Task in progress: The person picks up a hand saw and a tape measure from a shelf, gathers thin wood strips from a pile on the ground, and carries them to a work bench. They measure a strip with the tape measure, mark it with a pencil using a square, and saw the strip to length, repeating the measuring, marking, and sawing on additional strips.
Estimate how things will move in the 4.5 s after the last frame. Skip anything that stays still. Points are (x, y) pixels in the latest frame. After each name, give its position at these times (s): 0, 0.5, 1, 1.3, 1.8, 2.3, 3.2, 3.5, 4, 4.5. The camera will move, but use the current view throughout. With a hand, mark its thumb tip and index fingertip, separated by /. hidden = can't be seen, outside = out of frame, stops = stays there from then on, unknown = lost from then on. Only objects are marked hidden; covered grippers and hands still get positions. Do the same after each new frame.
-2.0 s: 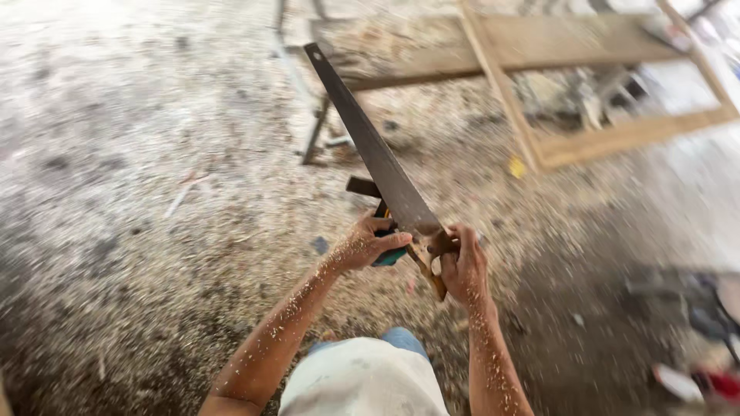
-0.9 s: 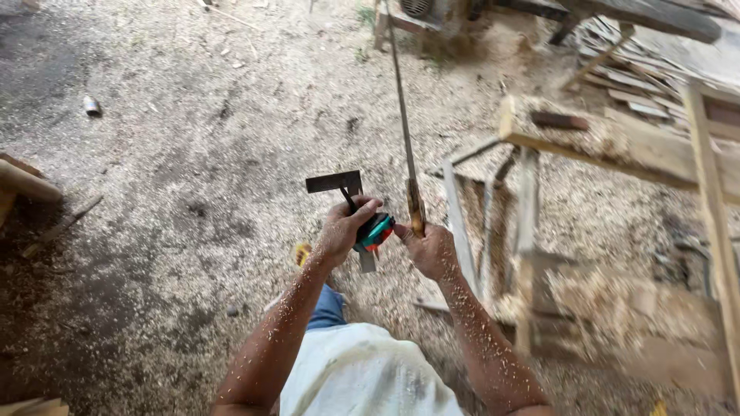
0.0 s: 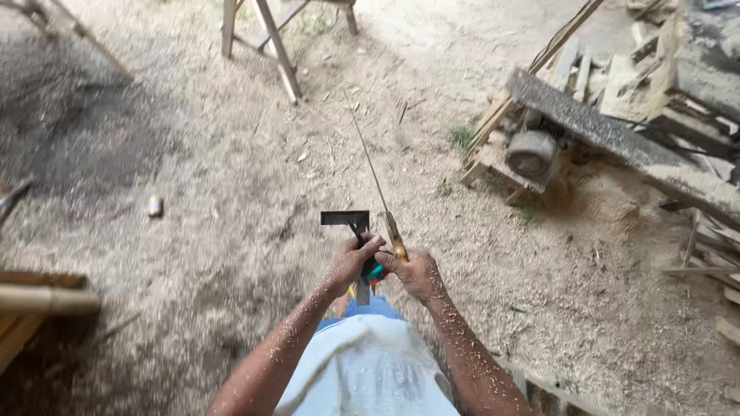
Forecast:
hand saw: (379, 194) (423, 30) outside outside outside outside outside outside outside outside
teal and black tape measure: (373, 270) (399, 91) (424, 8) outside outside outside outside outside outside outside
metal try square: (360, 224) (391, 55) outside outside outside outside outside outside hidden hidden
left hand: (376, 237)/(382, 243) (404, 66)/(406, 76) outside/(433, 5) outside outside outside outside outside outside outside
right hand: (379, 262)/(383, 264) (417, 75)/(412, 92) outside/(436, 14) outside outside outside outside outside outside outside

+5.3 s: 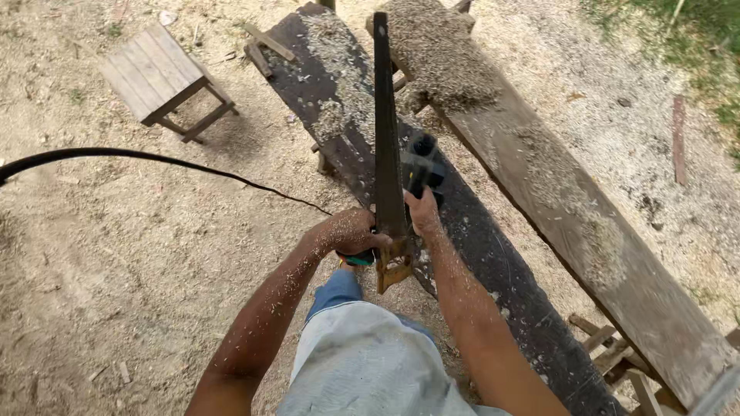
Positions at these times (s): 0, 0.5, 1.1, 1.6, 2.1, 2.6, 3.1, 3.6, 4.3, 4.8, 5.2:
hand saw: (387, 162) (377, 175) outside outside outside (640, 385) (662, 319) (656, 324) (656, 324) (656, 324) hidden
teal and black tape measure: (357, 257) (354, 269) outside outside outside (581, 392) (629, 328) (616, 324) (626, 331) (626, 331) hidden
metal try square: hidden hidden outside outside outside (591, 354) (629, 292) (621, 282) (604, 286) (604, 286) hidden
electric hand planer: (421, 171) (317, 128) (317, 128) hidden hidden hidden hidden hidden hidden hidden hidden
left hand: (389, 245)/(375, 239) (383, 255)/(380, 247) outside outside outside (592, 376)/(585, 373) (639, 316)/(628, 307) (609, 304)/(620, 288) (610, 336)/(614, 321) outside outside
right hand: (399, 180)/(420, 173) (401, 212)/(404, 210) outside outside outside outside (626, 347)/(627, 356) (584, 328)/(621, 316) (606, 351)/(626, 344) outside outside

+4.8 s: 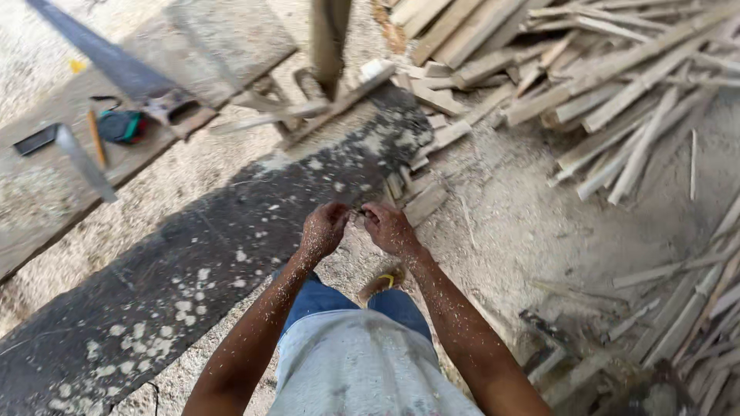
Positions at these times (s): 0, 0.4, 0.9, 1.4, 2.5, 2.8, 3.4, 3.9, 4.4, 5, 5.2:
long pale wood plank: hidden (515, 93) (515, 93) (515, 93) (567, 104) (560, 111) (581, 120) (594, 120) (589, 105) stops
left hand: (352, 207)/(347, 202) (543, 260)/(535, 250) (611, 220)/(604, 212) (637, 132)/(628, 128) (595, 87)/(584, 68) (588, 97)/(574, 82) (592, 120)/(584, 103) (606, 114)/(587, 119) (579, 110)/(559, 108) (458, 169)/(446, 168) (431, 178)/(418, 177)
right hand: (365, 219)/(364, 205) (533, 258)/(540, 249) (588, 226)/(588, 222) (630, 139)/(631, 133) (604, 66)/(614, 86) (581, 74)/(601, 91) (615, 85)/(604, 90) (621, 91)/(617, 114) (579, 88)/(577, 95) (462, 165)/(463, 161) (440, 171)/(440, 169)

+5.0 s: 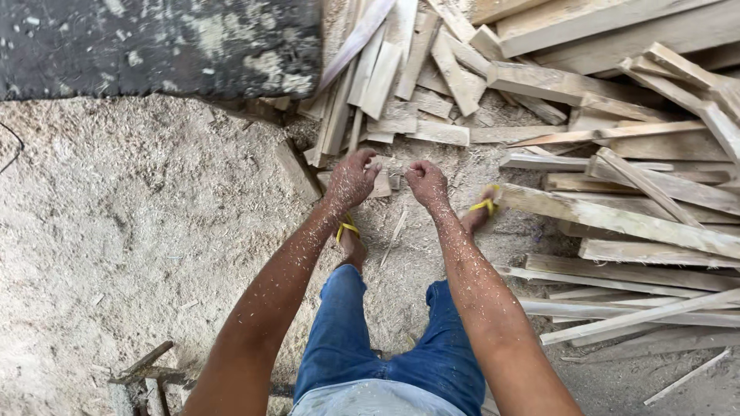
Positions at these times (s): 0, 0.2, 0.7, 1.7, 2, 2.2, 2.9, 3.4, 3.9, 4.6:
bundle of wood strips: (338, 104) (338, 104) (338, 104) (323, 108) (323, 98) (330, 97) (328, 93) (335, 92) (353, 90) (386, 87)
left hand: (379, 166)/(371, 154) (351, 153)/(344, 142) (318, 101)/(300, 91) (338, 90)/(308, 70) (341, 84)/(332, 86) (346, 89)/(345, 91) (319, 86)/(336, 89) (341, 113)/(325, 100) (352, 103)/(362, 104) (395, 123)/(367, 89)
right hand: (401, 169)/(411, 166) (376, 156)/(382, 154) (343, 100)/(345, 76) (376, 65)/(391, 49) (348, 94)/(354, 71) (349, 102)/(360, 73) (345, 137)/(377, 119) (365, 126)/(372, 116) (387, 91)/(379, 90) (415, 113)/(411, 101)

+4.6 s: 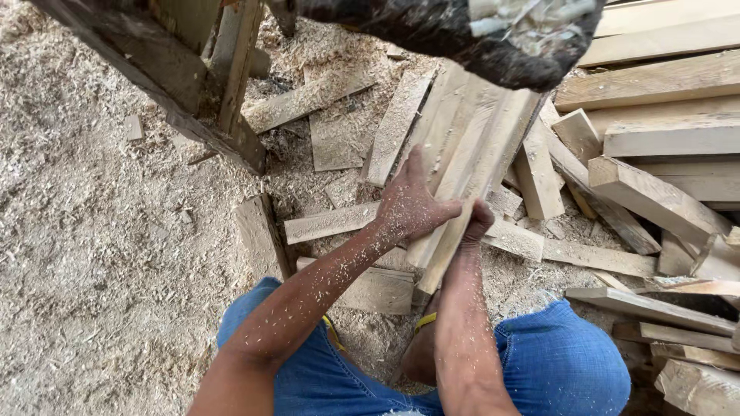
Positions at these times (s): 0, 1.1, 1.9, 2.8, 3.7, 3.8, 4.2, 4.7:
bundle of wood strips: (472, 150) outside outside hidden hidden hidden hidden hidden
wood strip with dark edge: (306, 101) (306, 101) (306, 101) (306, 101) (306, 101) (329, 111) (298, 103) (281, 108)
pale wood strip: hidden (441, 189) hidden hidden (403, 164) (404, 158) (424, 173) (461, 182)
left hand: (455, 209)/(414, 149) outside/(572, 218) outside outside (313, 141)/(284, 106) (307, 132)/(277, 86) (304, 125)/(281, 81) (391, 71)/(348, 24)
right hand: (471, 201)/(454, 181) (655, 345)/(628, 291) outside outside (375, 195)/(396, 182) (371, 195)/(396, 174) (406, 208)/(434, 168) (448, 204)/(480, 173)

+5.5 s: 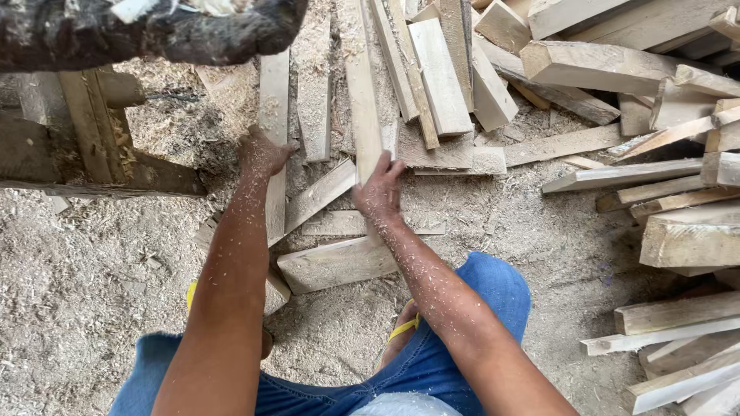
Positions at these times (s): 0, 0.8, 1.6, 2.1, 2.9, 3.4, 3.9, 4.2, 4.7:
wood strip with dark edge: (273, 133) (265, 144) (310, 144) (321, 148) (477, 211) hidden hidden hidden hidden
pale wood strip: (364, 110) (356, 131) (346, 144) (354, 136) (497, 194) (401, 13) hidden hidden hidden
left hand: (302, 144)/(247, 114) (282, 176)/(234, 157) (320, 174)/(331, 182) (307, 149)/(342, 156) (476, 351)/(442, 252) unknown
right hand: (359, 188)/(384, 156) (347, 208)/(374, 183) (329, 202)/(354, 186) (339, 186)/(345, 179) outside/(396, 318) outside unknown

